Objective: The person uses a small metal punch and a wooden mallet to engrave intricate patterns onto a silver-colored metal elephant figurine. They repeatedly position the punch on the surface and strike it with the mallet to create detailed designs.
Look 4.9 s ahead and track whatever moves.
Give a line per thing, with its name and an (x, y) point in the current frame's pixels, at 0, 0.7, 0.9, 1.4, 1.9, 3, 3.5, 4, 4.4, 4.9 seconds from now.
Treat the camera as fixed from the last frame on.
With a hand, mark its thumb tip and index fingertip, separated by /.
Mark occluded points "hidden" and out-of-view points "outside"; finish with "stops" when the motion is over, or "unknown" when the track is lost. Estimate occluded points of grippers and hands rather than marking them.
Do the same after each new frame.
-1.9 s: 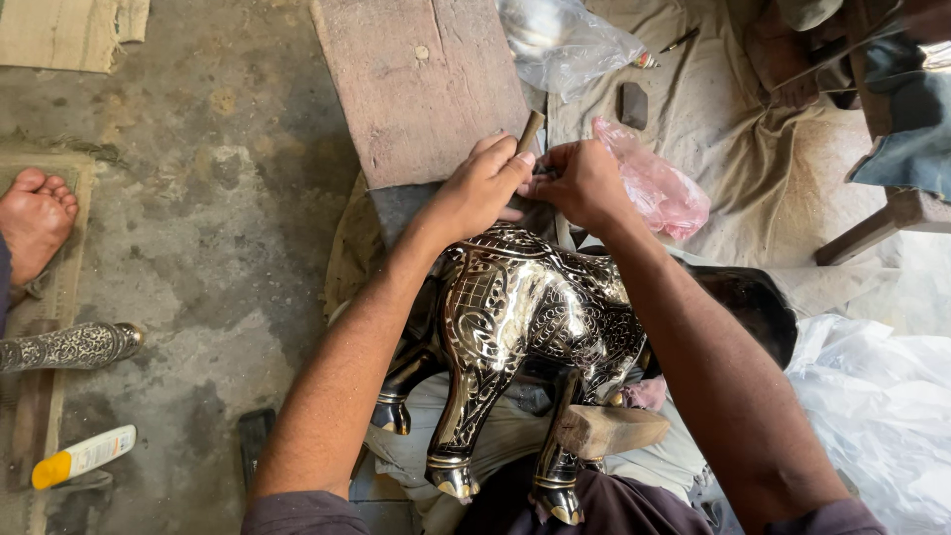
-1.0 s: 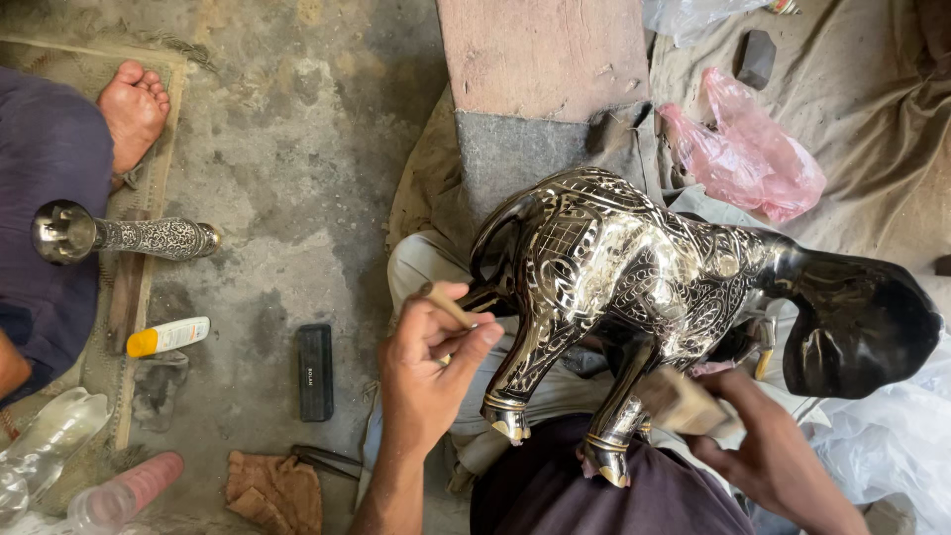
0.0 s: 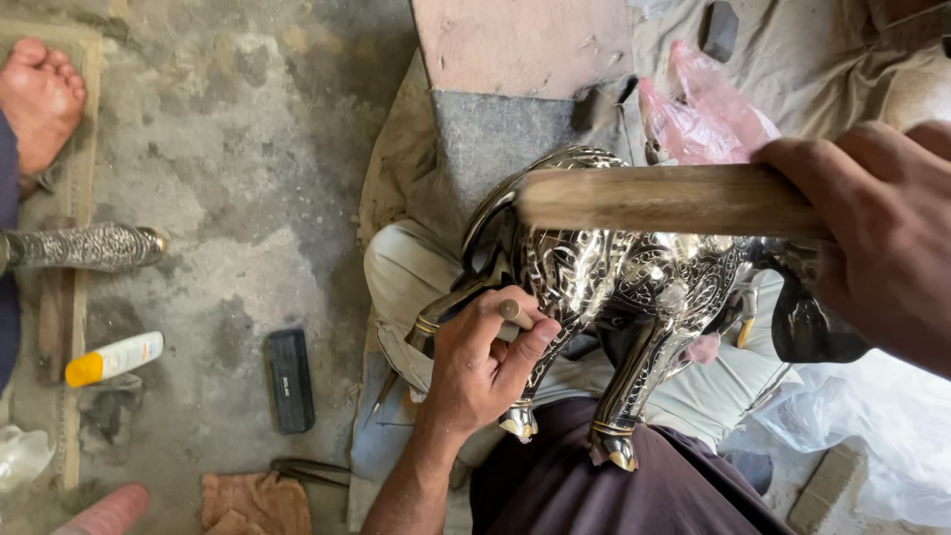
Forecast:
small metal punch: (519, 317) (513, 314) (514, 313) (522, 319) hidden (510, 265) (545, 295) (551, 282) (556, 283) (559, 278)
wooden mallet stick: (721, 201) (696, 172) (684, 192) (697, 172) (775, 241) (753, 233) (810, 206) (890, 130) (833, 192) (950, 74)
left hand: (550, 327)/(535, 312) (548, 317)/(532, 305) (550, 319)/(535, 305) (556, 322)/(542, 302) (564, 328)/(552, 303) (542, 280)/(517, 237) (583, 299)/(561, 266) (580, 293)/(567, 264) (585, 294)/(572, 262) (586, 296)/(577, 261)
right hand: (789, 218)/(757, 156) (736, 232)/(731, 146) (742, 240)/(739, 169) (760, 239)/(739, 190) (767, 263)/(750, 205) (809, 307)/(807, 200) (834, 261)/(834, 160) (869, 256)/(870, 143) (848, 256)/(889, 154) (869, 243)/(890, 149)

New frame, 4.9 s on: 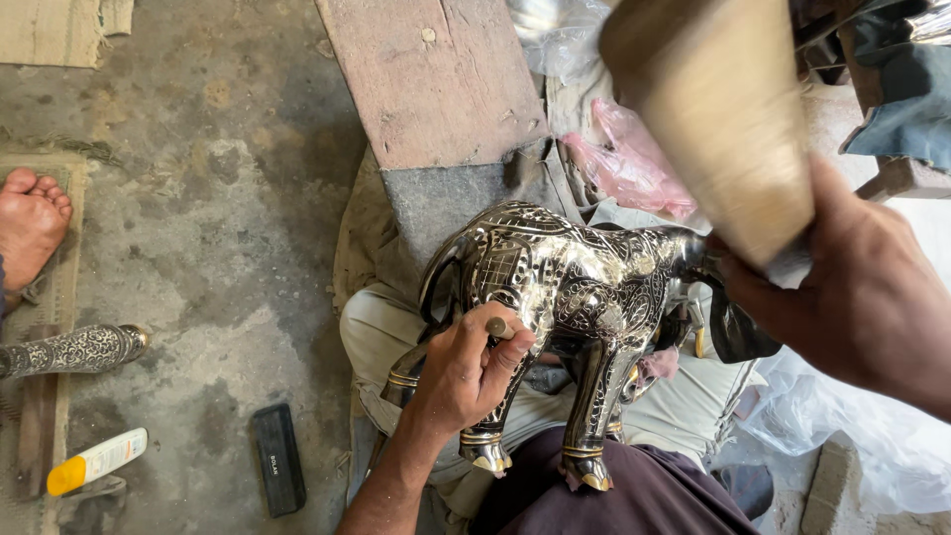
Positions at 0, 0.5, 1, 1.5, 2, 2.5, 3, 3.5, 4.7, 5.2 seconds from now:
small metal punch: (501, 328) (481, 330) (461, 332) hidden hidden hidden hidden (498, 314) (507, 336) (501, 331)
wooden mallet stick: (728, 134) (697, 248) (697, 218) (500, 331) (573, 309) (600, 290) (569, 298) (607, 240) (618, 121) (642, 159)
left hand: (527, 340)/(513, 311) (529, 340)/(515, 313) (487, 337)/(469, 315) (514, 343)/(507, 314) (530, 341)/(531, 317) (527, 342)/(528, 312) (529, 343)/(532, 318) (519, 337)/(519, 313) (531, 341)/(517, 322) (527, 340)/(521, 322)
right hand: (737, 257)/(727, 184) (734, 248)/(727, 199) (740, 321)/(772, 265) (675, 291)/(639, 251) (676, 299)/(663, 244) (710, 297)/(692, 237) (696, 305)/(694, 242) (727, 280)/(718, 219) (632, 270)/(634, 207) (682, 245)/(657, 207)

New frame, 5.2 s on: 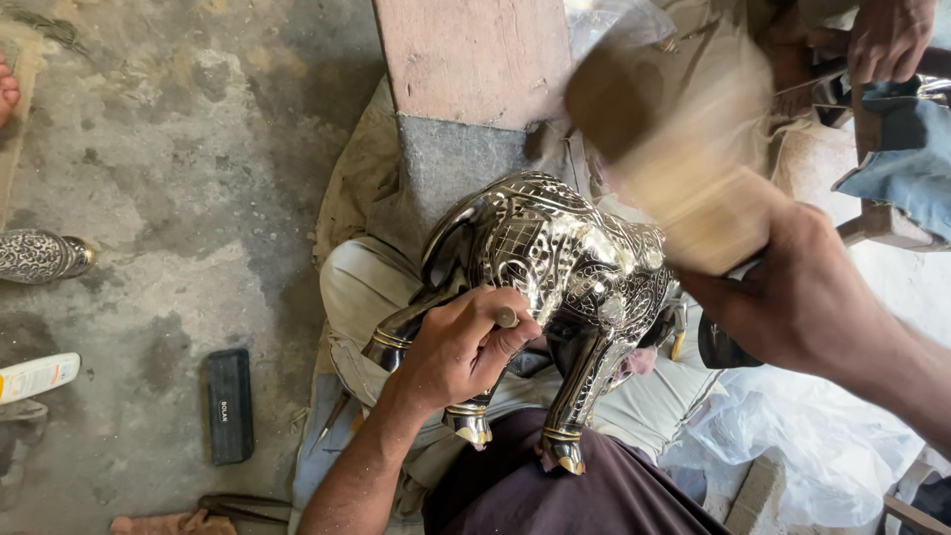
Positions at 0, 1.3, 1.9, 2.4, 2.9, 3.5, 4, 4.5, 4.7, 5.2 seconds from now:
small metal punch: (507, 317) (511, 319) (514, 321) (463, 289) (489, 305) (498, 311) (500, 322) (400, 344) (283, 373) (448, 283)
wooden mallet stick: (691, 171) (629, 257) (620, 272) (630, 242) (616, 253) (588, 255) (627, 274) (693, 332) (814, 263) (805, 265)
engraved metal elephant figurine: (572, 265) (572, 265) (572, 265) (572, 265) (572, 265) (572, 265) (572, 265) (572, 265) (572, 265) (636, 293)
left hand: (532, 331)/(529, 311) (530, 341)/(531, 310) (535, 341)/(536, 312) (493, 300)/(481, 278) (513, 310)/(501, 294) (528, 316)/(522, 308) (526, 332)/(520, 319) (443, 341)/(424, 317) (306, 361)/(285, 351) (468, 297)/(439, 276)
right hand: (709, 265)/(695, 222) (684, 292)/(681, 244) (708, 305)/(689, 255) (708, 298)/(703, 253) (654, 229)/(637, 199) (670, 263)/(654, 219) (675, 272)/(669, 237) (733, 351)/(731, 320) (769, 341)/(803, 318) (811, 285)/(759, 261)

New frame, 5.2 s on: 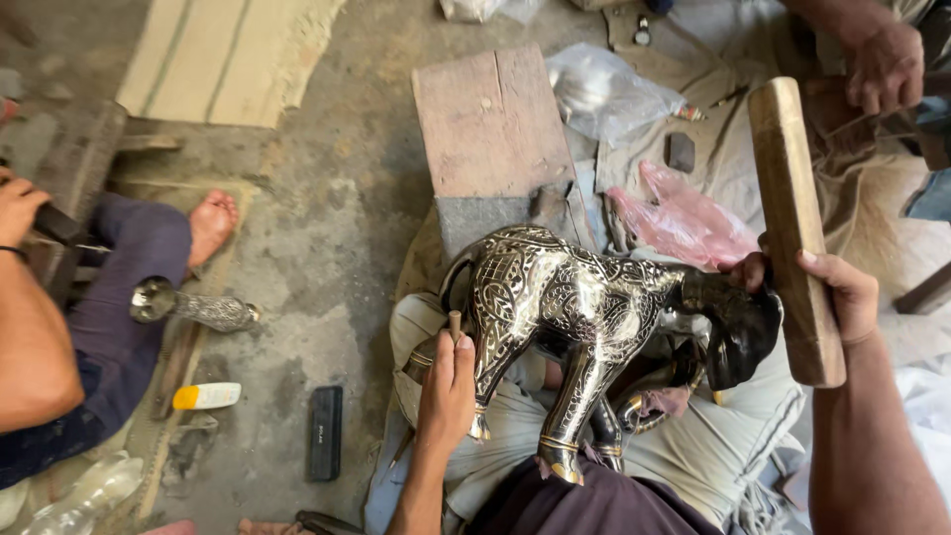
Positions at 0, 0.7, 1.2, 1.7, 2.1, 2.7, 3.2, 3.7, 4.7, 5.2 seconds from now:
small metal punch: (455, 328) (410, 275) (433, 268) (434, 321) (552, 253) (609, 265) (545, 269) (566, 261) (610, 243) (598, 247)
wooden mallet stick: (796, 233) (764, 390) (737, 390) (746, 353) (673, 287) (742, 251) (690, 246) (582, 258) (790, 251) (706, 315)
engraved metal elephant figurine: (582, 302) (598, 326) (596, 304) (610, 309) stops
left hand: (467, 336)/(452, 325) (434, 291)/(433, 285) (441, 275)/(438, 264) (459, 321)/(447, 307) (571, 274)/(557, 235) (573, 268)/(613, 249) (561, 277)/(546, 276) (534, 293)/(526, 300) (582, 261)/(613, 233) (592, 273)/(603, 231)
right hand: (803, 251)/(753, 242) (742, 440)/(719, 406) (722, 416)/(696, 404) (718, 386)/(744, 359) (695, 349)/(716, 298) (733, 319)/(754, 289) (739, 254)/(727, 222) (704, 251)/(678, 203) (753, 319)/(771, 290) (724, 338)/(723, 303)

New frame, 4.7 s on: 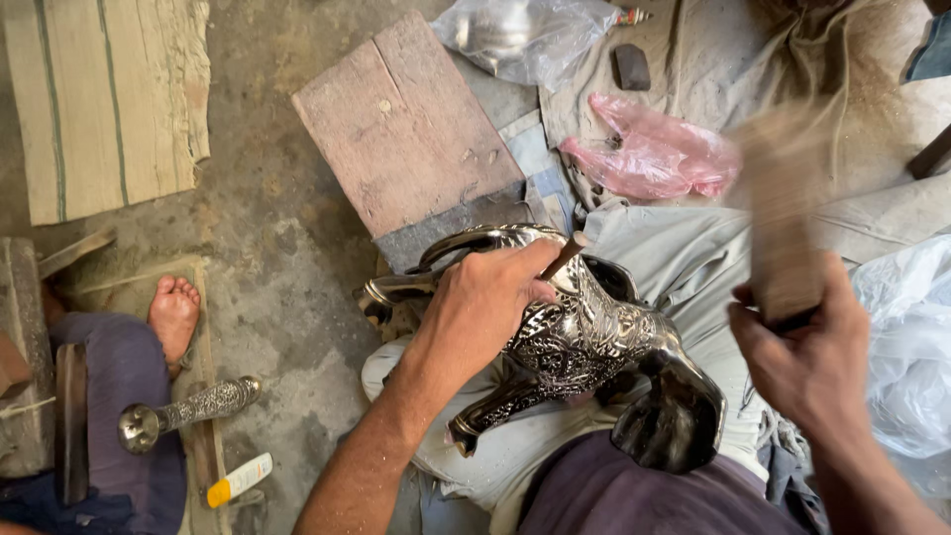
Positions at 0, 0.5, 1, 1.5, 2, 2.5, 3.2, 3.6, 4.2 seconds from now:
small metal punch: (562, 260) (548, 268) (565, 278) (551, 275) (535, 271) (519, 268) (563, 281) (598, 289) (552, 269)
wooden mallet stick: (783, 223) (705, 294) (699, 263) (626, 264) (610, 259) (674, 220) (685, 282) (816, 308) (683, 282)
left hand: (536, 283)/(563, 250) (546, 295)/(549, 251) (522, 288)/(567, 266) (507, 303)/(491, 305) (507, 303)/(492, 316) (536, 282)/(518, 251) (523, 274)/(567, 266) (546, 283)/(568, 279) (527, 292)/(549, 252)
right hand: (746, 306)/(765, 271) (727, 317)/(723, 279) (741, 284)/(762, 262) (656, 242)/(653, 216) (640, 231)/(632, 212) (759, 226)/(753, 191) (717, 308)/(740, 302) (711, 316)/(742, 303) (712, 309)/(710, 273)

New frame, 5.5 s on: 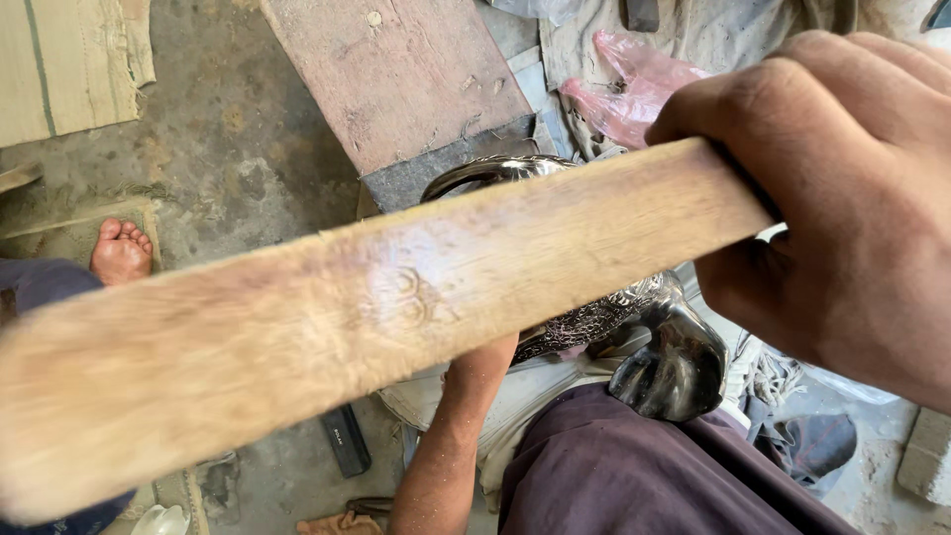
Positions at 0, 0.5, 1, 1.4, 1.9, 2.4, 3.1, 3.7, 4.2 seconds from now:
small metal punch: hidden (534, 213) (614, 235) (575, 241) (453, 273) (472, 268) (490, 252) (507, 235) (538, 212)
wooden mallet stick: (446, 290) (704, 162) (811, 242) (699, 243) (722, 148) (582, 155) (530, 267) (629, 82) (731, 153)
left hand: (516, 270)/(496, 249) (546, 239)/(536, 204) (560, 233)/(601, 221) (529, 239)/(572, 216) (490, 266)/(470, 264) (502, 259)/(487, 261) (522, 264)/(509, 253) (530, 244)/(507, 226) (550, 227)/(538, 205)
right hand: (710, 191)/(671, 116) (791, 191)/(801, 160) (713, 272)/(732, 267) (712, 273)/(735, 254) (720, 238)/(757, 157) (687, 138)/(603, 90) (624, 210)/(510, 192) (730, 157)/(685, 84) (812, 154)/(803, 112)

